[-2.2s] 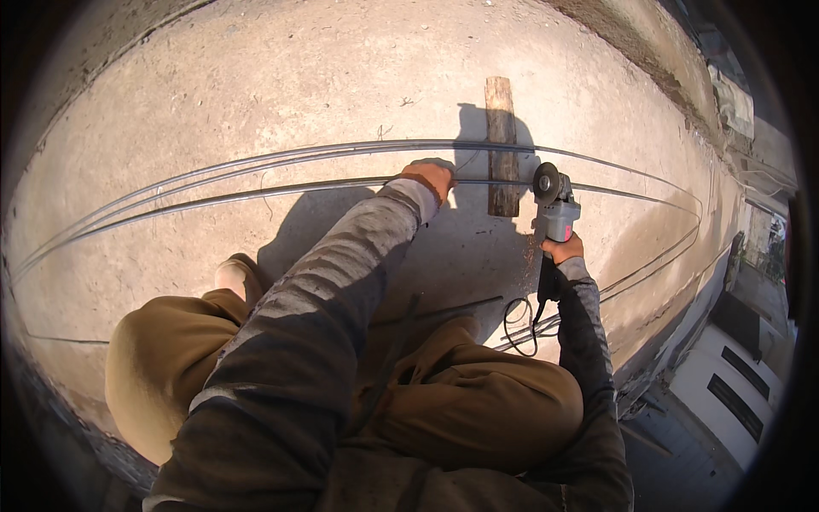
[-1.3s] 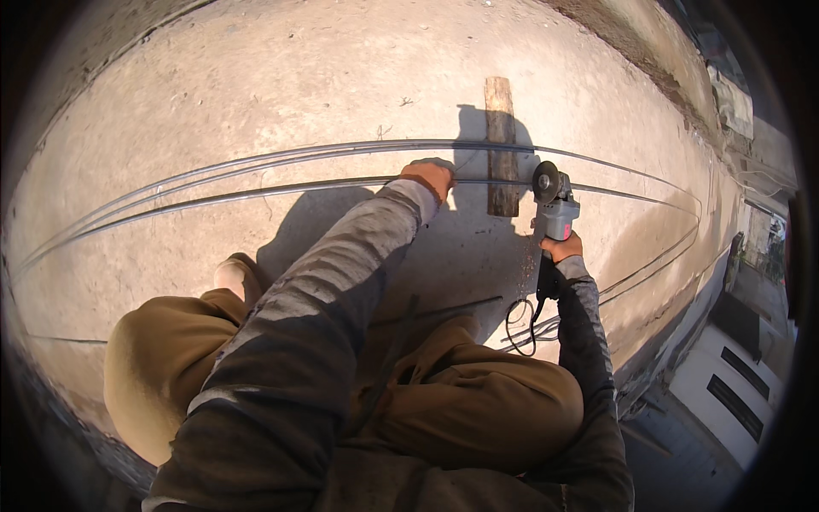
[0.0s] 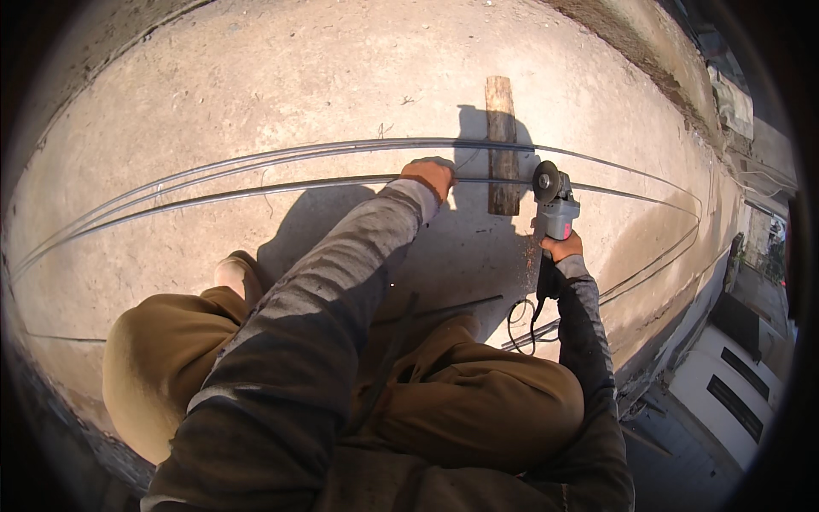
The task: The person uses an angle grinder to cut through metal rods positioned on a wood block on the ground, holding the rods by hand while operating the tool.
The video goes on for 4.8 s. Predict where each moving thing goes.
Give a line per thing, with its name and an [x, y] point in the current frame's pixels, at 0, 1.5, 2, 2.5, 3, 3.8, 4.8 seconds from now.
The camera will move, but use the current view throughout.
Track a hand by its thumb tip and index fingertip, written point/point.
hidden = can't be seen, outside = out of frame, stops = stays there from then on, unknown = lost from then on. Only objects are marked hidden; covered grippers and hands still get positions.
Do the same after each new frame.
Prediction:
angle grinder: [558, 211] [559, 212] [565, 214] [560, 212] [560, 220] [580, 219] [583, 212]
long steel rod: [301, 184] [289, 188] [297, 184] [293, 187] [292, 190] [287, 239] [273, 244]
left hand: [452, 183]/[443, 180] [453, 185]/[450, 183] [460, 183]/[457, 181] [455, 182]/[450, 181] [453, 183]/[448, 182] [468, 221]/[463, 215] [474, 167]/[470, 148]
right hand: [542, 239]/[549, 228] [544, 241]/[553, 230] [550, 243]/[557, 233] [543, 242]/[552, 233] [545, 248]/[554, 240] [558, 237]/[564, 230] [563, 231]/[566, 227]

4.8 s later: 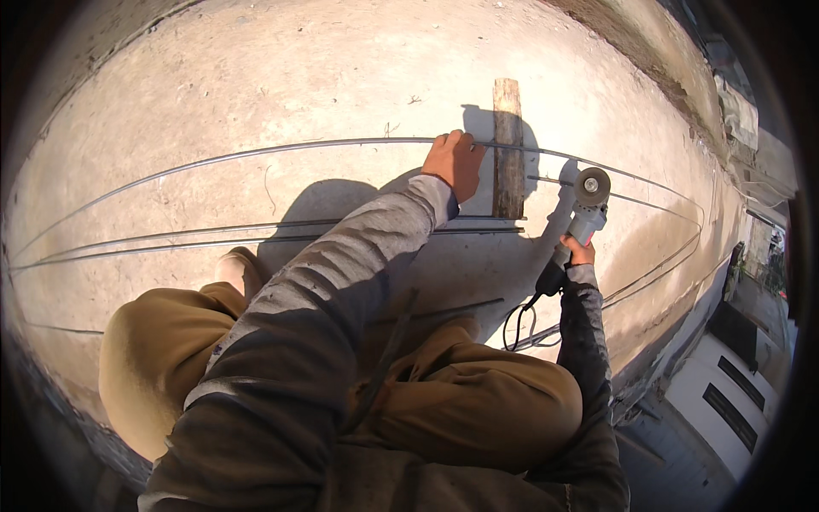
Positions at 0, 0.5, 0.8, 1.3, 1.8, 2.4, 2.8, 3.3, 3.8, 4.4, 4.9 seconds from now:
angle grinder: [586, 218] [578, 214] [569, 216] stops
long steel rod: [298, 146] [296, 184] [296, 190] stops
left hand: [479, 169]/[476, 150] [454, 171]/[433, 181] [452, 180]/[432, 186] [453, 179]/[435, 183] [442, 186]/[436, 186] [446, 185]/[437, 187] [430, 194]/[436, 188] [438, 187]/[437, 186] [450, 182]/[439, 186] stops
right hand: [566, 236]/[568, 232] [560, 241]/[565, 232] [554, 244]/[560, 235] [552, 243]/[559, 235] [551, 243]/[559, 233] [550, 245]/[558, 235] [550, 241]/[557, 230] [549, 237]/[555, 225] [549, 240]/[556, 229] stops

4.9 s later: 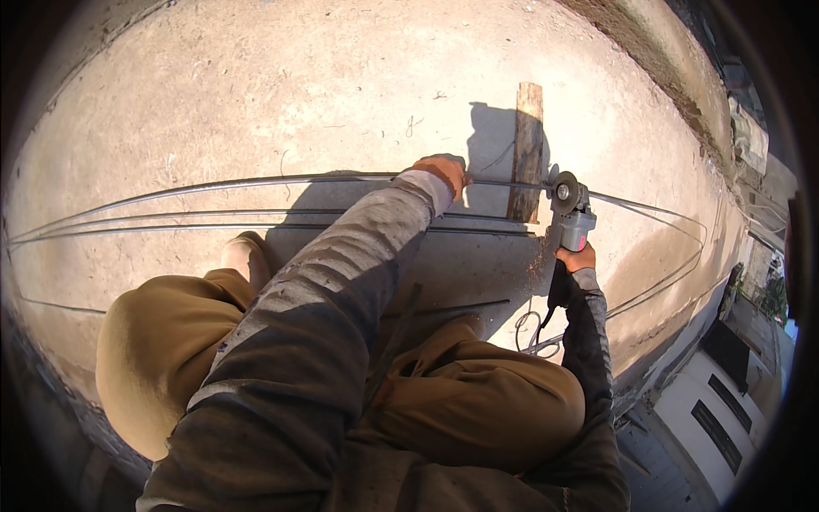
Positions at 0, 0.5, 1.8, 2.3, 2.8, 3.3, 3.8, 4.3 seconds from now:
left hand: [467, 179]/[452, 179] [467, 177]/[449, 178] [466, 177]/[449, 178] [470, 176]/[452, 179] [456, 181]/[454, 178] [461, 180]/[454, 179] [466, 184]/[451, 186] [521, 269]/[544, 234]
right hand: [558, 249]/[567, 239] [556, 247]/[565, 237] [556, 249]/[565, 240] [558, 243]/[566, 234] [556, 246]/[565, 237] [557, 252]/[566, 243] [554, 260]/[567, 251] [584, 217]/[567, 209]

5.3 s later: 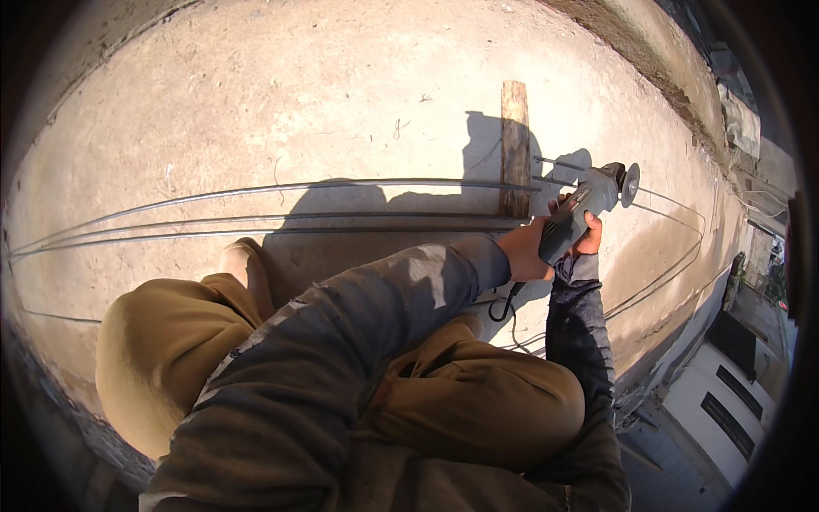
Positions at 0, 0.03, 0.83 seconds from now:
angle grinder: [582, 205] [580, 205] [573, 275]
left hand: [550, 270]/[542, 226] [547, 268]/[540, 224] [452, 220]/[471, 180]
right hand: [586, 208]/[566, 198] [583, 205]/[564, 197] [554, 274]/[549, 276]

